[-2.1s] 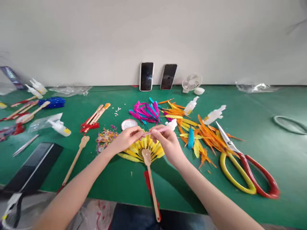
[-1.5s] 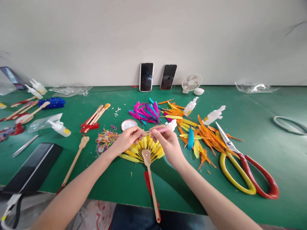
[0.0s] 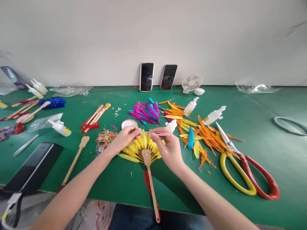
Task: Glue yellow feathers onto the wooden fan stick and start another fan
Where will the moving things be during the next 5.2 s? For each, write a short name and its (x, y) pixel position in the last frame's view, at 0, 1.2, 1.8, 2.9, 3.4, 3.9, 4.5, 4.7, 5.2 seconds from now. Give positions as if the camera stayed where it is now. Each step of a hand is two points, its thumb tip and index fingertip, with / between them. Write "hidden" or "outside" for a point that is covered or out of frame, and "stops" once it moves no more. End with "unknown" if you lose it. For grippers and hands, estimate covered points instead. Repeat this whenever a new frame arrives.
pink tweezers: (160, 134) (162, 151) (161, 153) (161, 153) (164, 152) (164, 151) (161, 151) stops
left hand: (143, 129)/(140, 136) (135, 129)/(137, 132) (146, 156)/(149, 158) (148, 156)/(148, 157) (147, 153)/(148, 155) (147, 153)/(148, 154) (147, 152)/(147, 153) stops
right hand: (151, 133)/(150, 135) (155, 151)/(154, 153) (155, 153)/(153, 155) (155, 153)/(153, 156) (158, 150)/(157, 154) (158, 150)/(157, 153) (154, 152)/(152, 154) stops

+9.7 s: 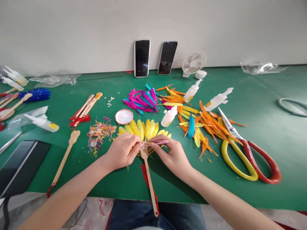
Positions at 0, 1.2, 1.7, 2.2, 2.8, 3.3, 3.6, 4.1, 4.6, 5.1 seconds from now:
pink tweezers: (159, 142) (169, 146) (168, 146) (169, 145) (167, 145) (168, 145) (169, 144) (170, 139) (169, 140) (165, 140)
left hand: (140, 143)/(141, 146) (145, 142)/(148, 137) (144, 142)/(151, 139) (145, 142)/(151, 140) (146, 143)/(151, 141) (145, 143)/(150, 142) (145, 143)/(150, 141) (146, 143)/(150, 143) (143, 143)/(138, 146) (100, 132)/(102, 139)
right hand: (152, 142)/(149, 146) (160, 144)/(157, 143) (160, 145)/(155, 144) (159, 143)/(156, 143) (158, 143)/(154, 143) (159, 143)/(155, 143) (159, 143)/(156, 143) (161, 139)/(158, 139) (159, 139)/(156, 140) (157, 141)/(155, 142)

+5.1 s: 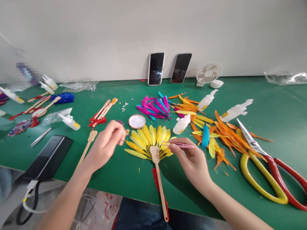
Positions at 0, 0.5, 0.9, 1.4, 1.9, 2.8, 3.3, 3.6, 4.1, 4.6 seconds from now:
pink tweezers: (179, 144) (180, 145) (179, 145) (178, 145) (184, 157) (192, 158) (193, 157) (195, 161) stops
pale mauve metal-tipped tweezers: (41, 137) (41, 137) (41, 137) (41, 137) (41, 137) (40, 137) (43, 138) (78, 136) (162, 140) (173, 162)
left hand: (121, 131)/(122, 138) (91, 153)/(90, 158) (96, 156)/(95, 161) (100, 150)/(99, 155) (113, 154)/(113, 159) (41, 140)/(42, 142) (41, 139)/(41, 142) (77, 139)/(74, 140) (146, 142)/(144, 146) (145, 147)/(143, 150)
right hand: (170, 144)/(168, 145) (170, 144)/(168, 145) (170, 145)/(168, 144) (170, 145)/(168, 145) (179, 155)/(170, 151) (188, 165)/(186, 153) (190, 162)/(187, 153) (198, 156)/(192, 155) (170, 130)/(161, 137) (157, 157)/(153, 153)

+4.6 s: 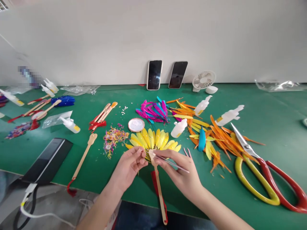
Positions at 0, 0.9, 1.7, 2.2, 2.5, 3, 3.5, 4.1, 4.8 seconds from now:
pale mauve metal-tipped tweezers: (172, 164) (168, 164) (171, 158) (174, 150) (176, 144) (178, 144) (189, 141) (177, 152) (176, 155)
small round dish of white beads: (136, 125) (136, 125) (136, 125) (136, 125) (136, 125) (137, 124) (141, 125) (156, 149) (157, 149)
left hand: (145, 150)/(143, 153) (144, 150)/(147, 149) (144, 151)/(147, 148) (144, 150)/(147, 148) (142, 146)/(142, 145) (137, 131)/(136, 116) (141, 134)/(137, 113) (153, 160)/(159, 137) (153, 159)/(156, 150)
right hand: (156, 159)/(153, 156) (156, 159)/(151, 157) (158, 154)/(153, 154) (163, 148)/(159, 149) (171, 141)/(166, 144) (172, 139)/(166, 143) (180, 136)/(174, 138) (166, 149)/(162, 148) (165, 151)/(160, 151)

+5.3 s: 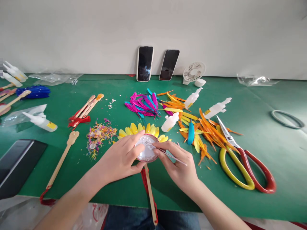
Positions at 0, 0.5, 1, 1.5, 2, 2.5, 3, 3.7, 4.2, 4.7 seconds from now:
pale mauve metal-tipped tweezers: (169, 155) (175, 155) (176, 155) (181, 150) (178, 150) (167, 160) stops
small round dish of white beads: (147, 148) (146, 147) (147, 147) (146, 146) (123, 125) (121, 122) stops
left hand: (142, 159)/(143, 152) (142, 158)/(144, 149) (143, 158)/(145, 149) (144, 157)/(145, 145) (125, 134)/(118, 121) (123, 129)/(119, 116) (124, 128)/(120, 114) (130, 131)/(129, 126) (155, 185)/(150, 155) (157, 185)/(149, 158)
right hand: (156, 149)/(151, 149) (159, 148)/(153, 147) (159, 148)/(155, 146) (166, 145)/(161, 143) (165, 147)/(160, 147) (155, 158)/(150, 158) stops

